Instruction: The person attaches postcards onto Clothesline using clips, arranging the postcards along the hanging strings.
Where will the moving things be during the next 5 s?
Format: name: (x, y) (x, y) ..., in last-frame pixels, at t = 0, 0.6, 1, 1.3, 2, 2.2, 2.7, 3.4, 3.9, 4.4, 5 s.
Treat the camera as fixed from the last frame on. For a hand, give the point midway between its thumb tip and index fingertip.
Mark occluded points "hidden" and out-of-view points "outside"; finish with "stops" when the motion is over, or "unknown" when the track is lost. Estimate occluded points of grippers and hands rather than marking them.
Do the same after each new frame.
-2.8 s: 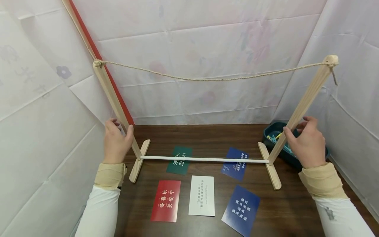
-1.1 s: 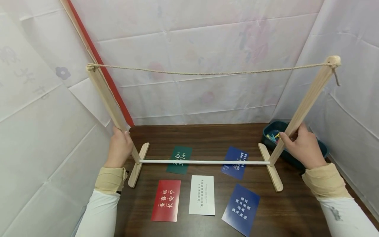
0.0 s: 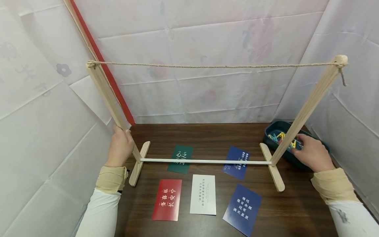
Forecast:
dark green basket of clips: (297, 145) (297, 145) (297, 145) (297, 145) (299, 147) (301, 150) (305, 156) (304, 159) stops
left hand: (117, 128) (117, 128) (117, 128) (117, 128) (118, 128) (117, 128) (117, 128) (119, 129) (119, 132) (125, 137) unknown
right hand: (290, 143) (286, 148) (284, 148) (283, 149) (281, 149) (281, 149) (278, 150) (280, 152) (286, 151) (292, 149) unknown

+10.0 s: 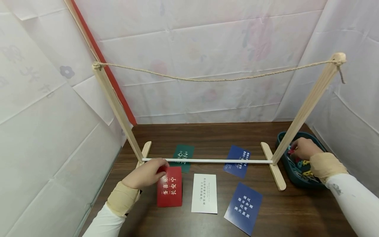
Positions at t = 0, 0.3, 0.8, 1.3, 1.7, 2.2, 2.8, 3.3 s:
red postcard: (170, 186) (171, 184) (170, 178) (169, 164) (168, 159) (167, 157) (167, 155) (165, 153)
red clip: (293, 150) (296, 145) (299, 143) (300, 139) (301, 138) (303, 138) (305, 140) (297, 143)
left hand: (161, 173) (161, 171) (160, 167) (158, 156) (156, 152) (156, 151) (155, 148) (152, 146)
right hand: (289, 154) (289, 152) (294, 147) (293, 143) (292, 141) (292, 140) (297, 145) (289, 149)

